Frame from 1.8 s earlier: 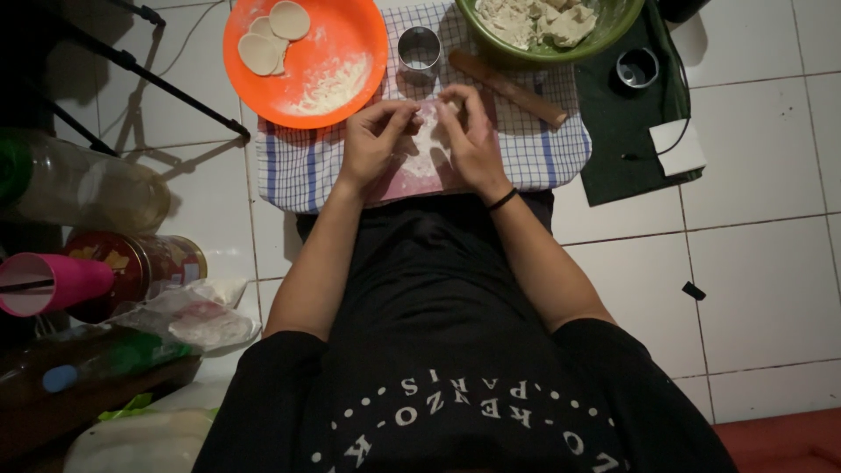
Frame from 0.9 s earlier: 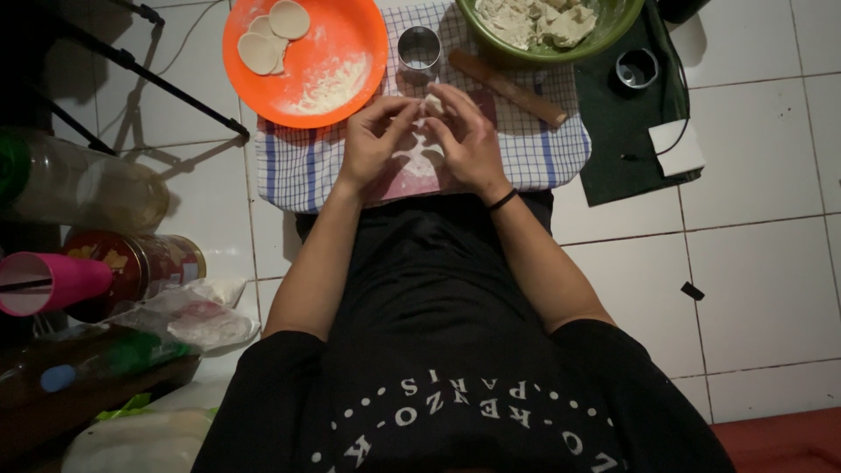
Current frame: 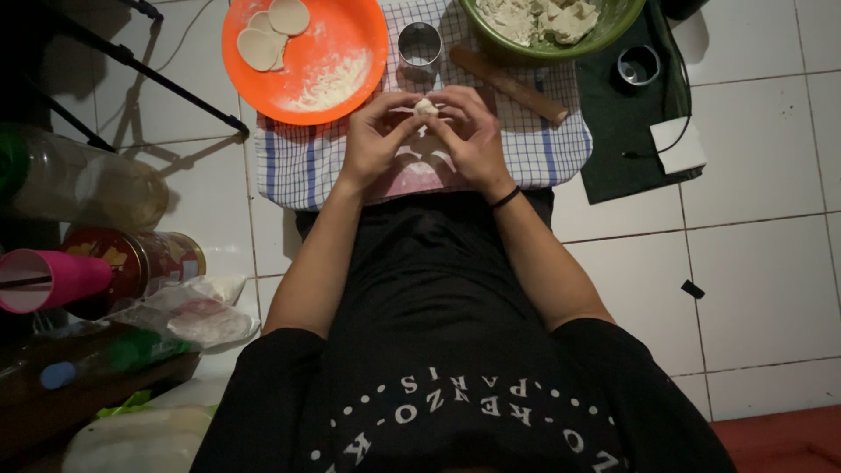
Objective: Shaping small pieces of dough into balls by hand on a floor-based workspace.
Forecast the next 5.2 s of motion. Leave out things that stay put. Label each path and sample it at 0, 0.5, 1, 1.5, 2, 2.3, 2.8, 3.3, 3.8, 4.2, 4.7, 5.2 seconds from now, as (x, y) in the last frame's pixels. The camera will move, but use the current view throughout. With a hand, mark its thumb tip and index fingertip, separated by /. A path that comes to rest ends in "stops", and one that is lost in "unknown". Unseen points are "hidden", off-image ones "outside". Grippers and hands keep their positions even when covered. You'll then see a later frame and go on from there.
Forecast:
left hand: (423, 124)/(421, 98) (425, 113)/(420, 96) (431, 123)/(423, 95) (435, 128)/(424, 107) (426, 112)/(421, 93) (427, 114)/(418, 95) (431, 121)/(425, 101) (427, 126)/(423, 94) (434, 121)/(424, 96) (422, 105)/(415, 84) (431, 116)/(428, 99) (419, 114)/(417, 90)

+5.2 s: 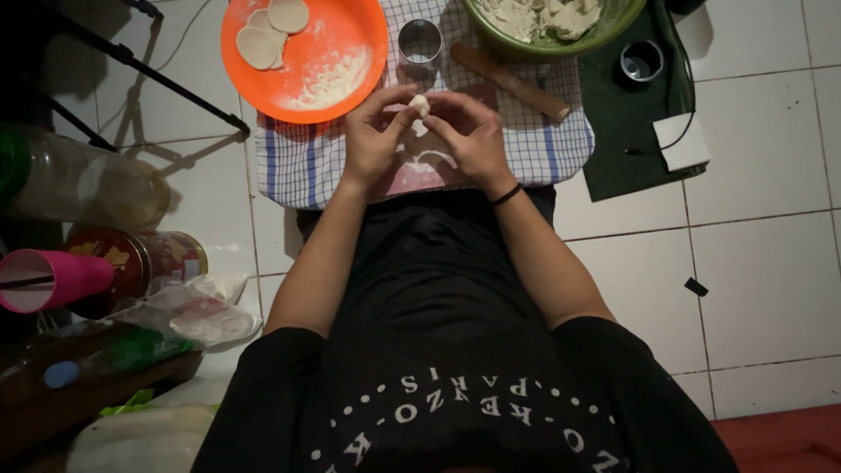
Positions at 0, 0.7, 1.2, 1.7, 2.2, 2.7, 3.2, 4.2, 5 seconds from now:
left hand: (418, 114)/(416, 90) (426, 125)/(424, 103) (433, 124)/(430, 99) (425, 119)/(422, 91) (426, 121)/(424, 93) (425, 120)/(426, 94) (429, 130)/(423, 93) (419, 117)/(419, 90) (427, 111)/(419, 92)

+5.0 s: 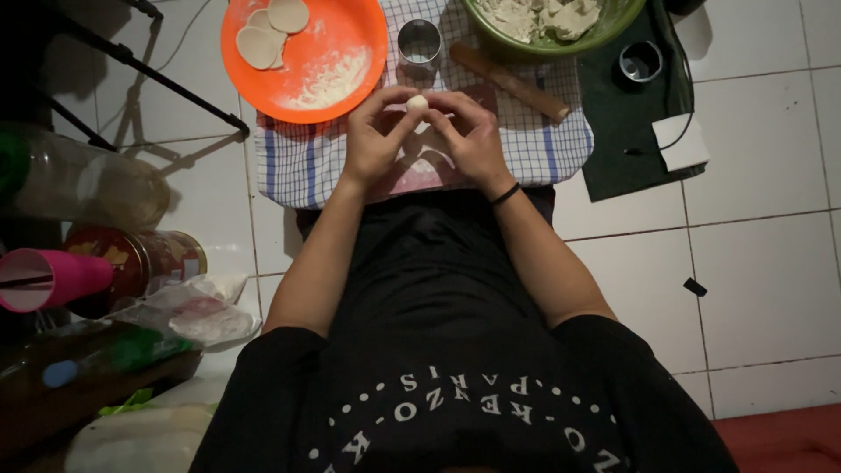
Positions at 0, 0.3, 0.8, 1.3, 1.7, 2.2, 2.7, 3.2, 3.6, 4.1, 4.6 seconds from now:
left hand: (426, 109)/(417, 89) (415, 110)/(420, 95) (423, 116)/(421, 93) (422, 123)/(421, 101) (421, 128)/(422, 102) (429, 130)/(429, 107) (428, 128)/(430, 101) (434, 129)/(435, 93) (432, 123)/(433, 95) (432, 129)/(427, 102) (431, 130)/(430, 105)
right hand: (425, 110)/(422, 96) (424, 125)/(421, 99) (429, 118)/(426, 98) (429, 120)/(428, 100) (429, 123)/(429, 114) (432, 121)/(435, 96) (433, 124)/(434, 94) (440, 118)/(436, 101) (434, 124)/(435, 98) (439, 126)/(433, 109) (439, 118)/(436, 106)

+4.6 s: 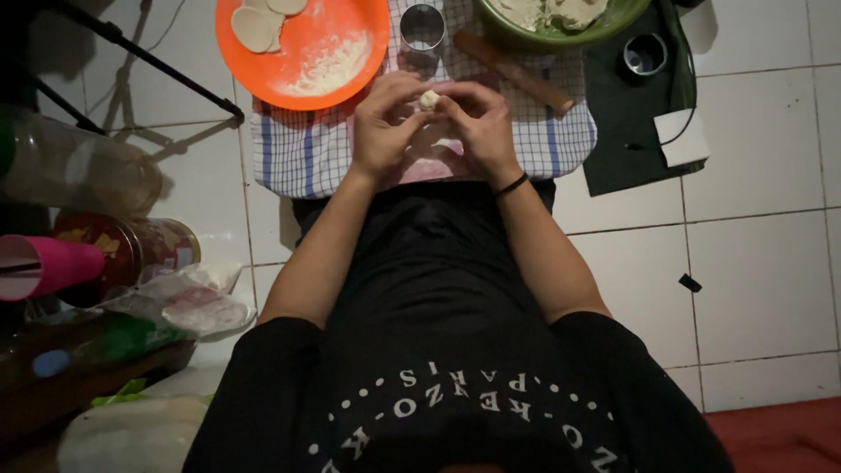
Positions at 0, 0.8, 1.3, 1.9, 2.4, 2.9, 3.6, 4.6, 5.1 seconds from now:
left hand: (431, 117)/(430, 91) (435, 115)/(437, 90) (431, 108)/(435, 67) (428, 103)/(427, 78) (430, 104)/(431, 84) (432, 109)/(435, 87) (425, 106)/(425, 86) (428, 106)/(428, 79) (432, 111)/(434, 88)

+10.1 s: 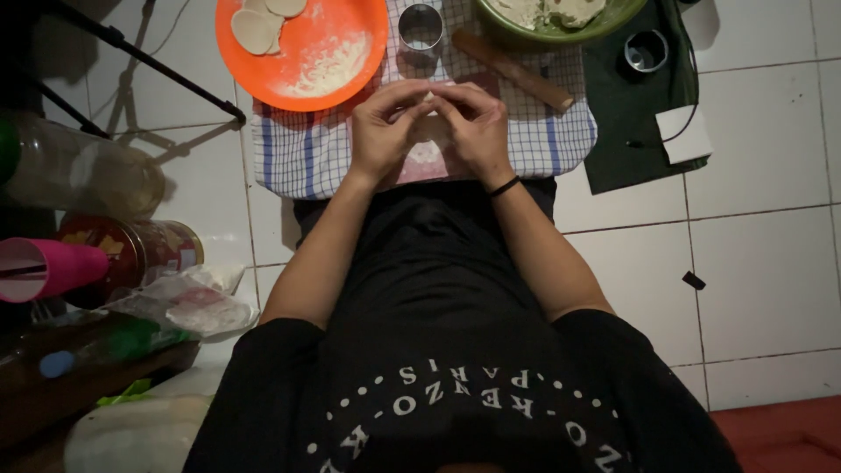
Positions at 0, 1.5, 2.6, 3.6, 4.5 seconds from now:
small piece of white dough: (428, 97) (427, 98) (432, 100) (417, 89) (433, 116)
left hand: (432, 109)/(430, 86) (433, 115)/(431, 81) (433, 116)/(430, 91) (420, 100)/(415, 78) (439, 125)/(440, 94)
right hand: (433, 104)/(431, 88) (439, 109)/(433, 91) (439, 104)/(437, 98) (423, 109)/(415, 98) (440, 107)/(435, 125)

